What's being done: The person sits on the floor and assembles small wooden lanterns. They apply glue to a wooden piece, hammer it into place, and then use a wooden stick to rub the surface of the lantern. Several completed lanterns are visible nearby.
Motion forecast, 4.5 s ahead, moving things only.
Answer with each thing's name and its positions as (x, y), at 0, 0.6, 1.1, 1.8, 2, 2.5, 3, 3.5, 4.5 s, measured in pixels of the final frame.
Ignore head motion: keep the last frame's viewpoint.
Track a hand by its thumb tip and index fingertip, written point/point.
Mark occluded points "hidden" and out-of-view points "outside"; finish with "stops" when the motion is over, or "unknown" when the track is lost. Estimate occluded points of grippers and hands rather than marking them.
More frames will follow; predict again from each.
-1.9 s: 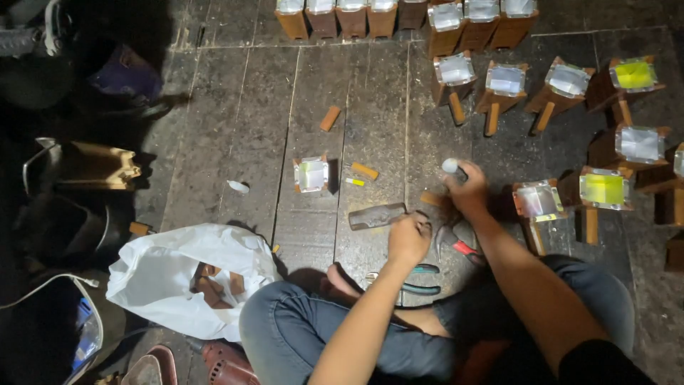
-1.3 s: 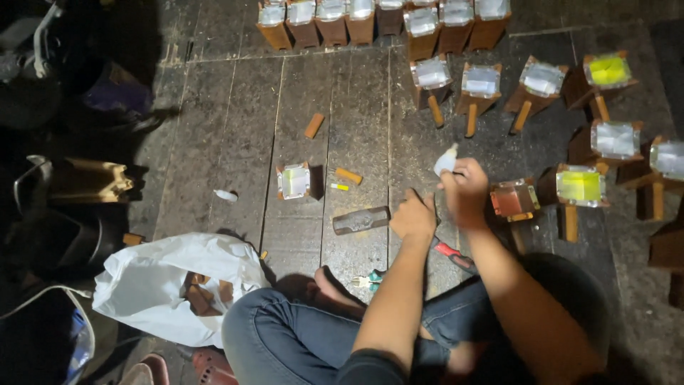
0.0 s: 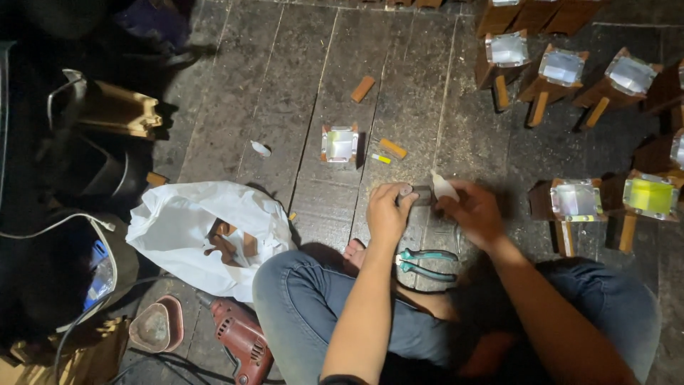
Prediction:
white plastic glue bottle: (444, 188) (433, 196) (434, 199) (433, 197) (432, 197) (433, 197) (431, 197) (433, 196) (448, 181)
right hand: (439, 198)/(444, 183) (434, 205)/(432, 195) (431, 207)/(432, 204) (431, 202)/(432, 196) (432, 203)/(430, 199) (431, 203)/(430, 195) (426, 204)/(432, 203) (427, 204)/(431, 202) (440, 189)/(443, 182)

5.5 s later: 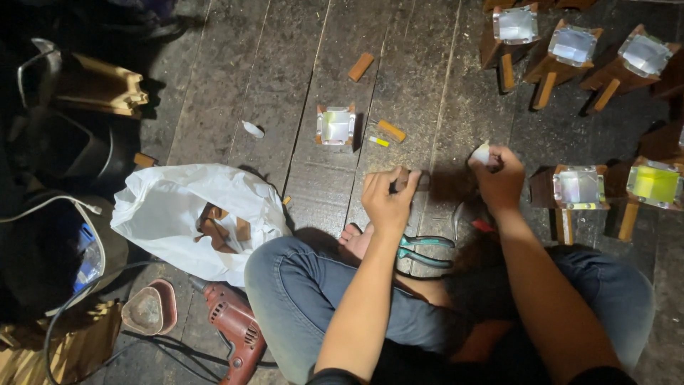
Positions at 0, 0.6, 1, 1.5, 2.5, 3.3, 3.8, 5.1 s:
white plastic glue bottle: (482, 156) (437, 194) (432, 198) (433, 198) (433, 197) (432, 197) (434, 198) (488, 161)
left hand: (417, 172)/(401, 174) (415, 177)/(391, 186) stops
right hand: (474, 161)/(487, 151) (434, 199)/(435, 185) (428, 208)/(427, 198) (429, 207)/(429, 195) (429, 205)/(427, 197) (428, 205)/(427, 195) (430, 204)/(428, 196) (481, 168)/(497, 167)

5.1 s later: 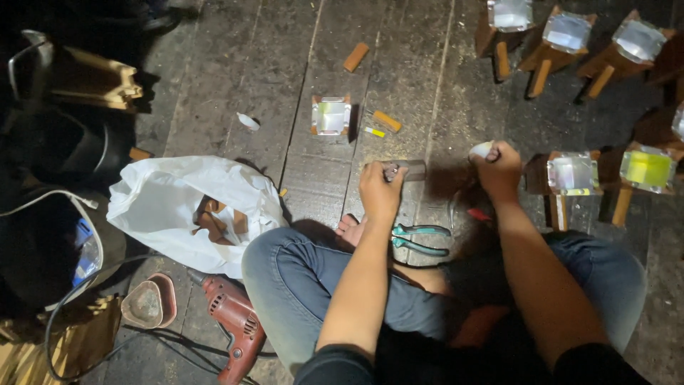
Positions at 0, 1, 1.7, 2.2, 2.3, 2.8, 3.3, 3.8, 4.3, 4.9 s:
small metal nail: hidden hidden (437, 166) (410, 174) (410, 172) (409, 172) hidden hidden hidden hidden
left hand: (406, 173)/(388, 174) (406, 174)/(392, 173) (414, 176)/(399, 176) stops
right hand: (476, 158)/(491, 157) (439, 218)/(439, 211) (447, 169)/(441, 164) (417, 173)/(413, 172) (419, 171)/(414, 170) (417, 173)/(413, 173) (421, 174)/(413, 177) (418, 170)/(417, 181) (419, 175)/(413, 175) (484, 226)/(483, 203)

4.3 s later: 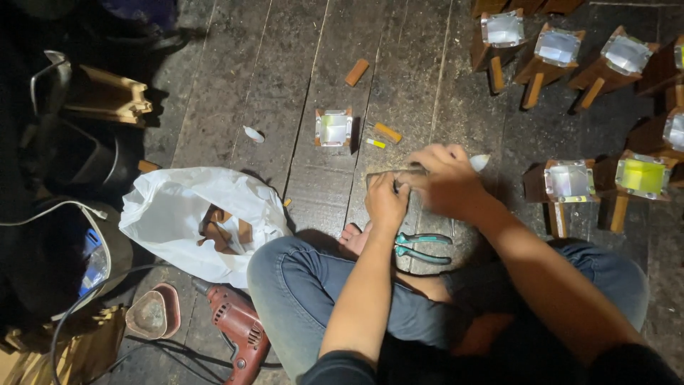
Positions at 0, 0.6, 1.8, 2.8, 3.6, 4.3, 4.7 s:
claw hammer with red and black handle: hidden (475, 219) (423, 178) stops
right hand: (418, 182)/(412, 182) (483, 233)/(481, 210) (424, 185)/(425, 189) (427, 181)/(431, 195) (429, 190)/(426, 193) (431, 189)/(436, 203) (428, 189)/(433, 203)

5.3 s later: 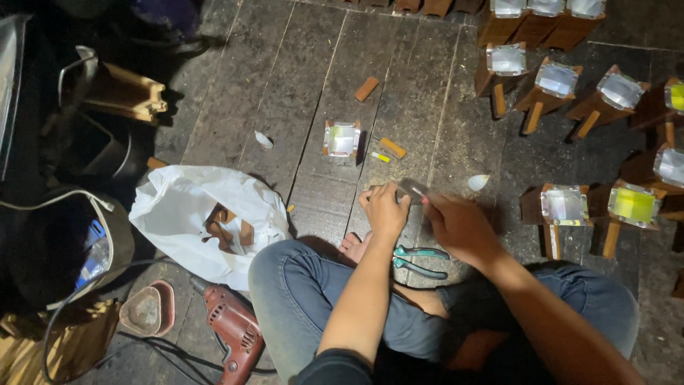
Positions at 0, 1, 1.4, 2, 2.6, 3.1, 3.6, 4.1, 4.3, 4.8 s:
claw hammer with red and black handle: (422, 197) (424, 197) (451, 193) (475, 194) (457, 190) (442, 201) (435, 199) (440, 201) (431, 201) (440, 202)
left hand: (407, 198)/(400, 193) (407, 198)/(399, 194) (414, 191)/(397, 191) (399, 200)/(389, 191) (407, 188)/(405, 180) (413, 197)/(407, 188) stops
right hand: (425, 207)/(433, 220) (427, 204)/(424, 205) (449, 209)/(448, 219) (473, 204)/(475, 207) (455, 211)/(460, 195) (441, 216)/(443, 200) (439, 221)/(435, 200) (441, 218)/(439, 200) (434, 221)/(433, 201) (442, 224)/(440, 205)

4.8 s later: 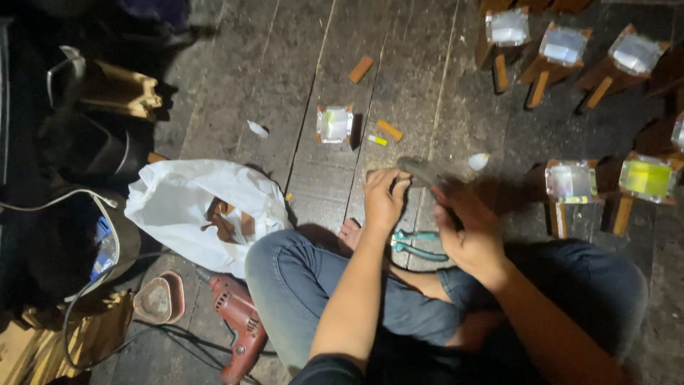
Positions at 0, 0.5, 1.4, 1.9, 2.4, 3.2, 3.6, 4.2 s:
small brown wooden piece: (395, 182) (394, 182) (396, 179) (389, 170) (383, 168) (388, 178) stops
claw hammer with red and black handle: (433, 185) (424, 188) (442, 184) (508, 162) (474, 167) (420, 177) stops
left hand: (409, 181)/(404, 173) (405, 182)/(404, 173) (409, 180)/(405, 172) (390, 173)/(387, 164) (390, 172)/(384, 164) (401, 177)/(396, 172) stops
right hand: (435, 208)/(434, 189) (429, 208)/(427, 192) (442, 203)/(445, 190) (502, 186)/(512, 167) (469, 205)/(478, 174) (430, 206)/(431, 185) stops

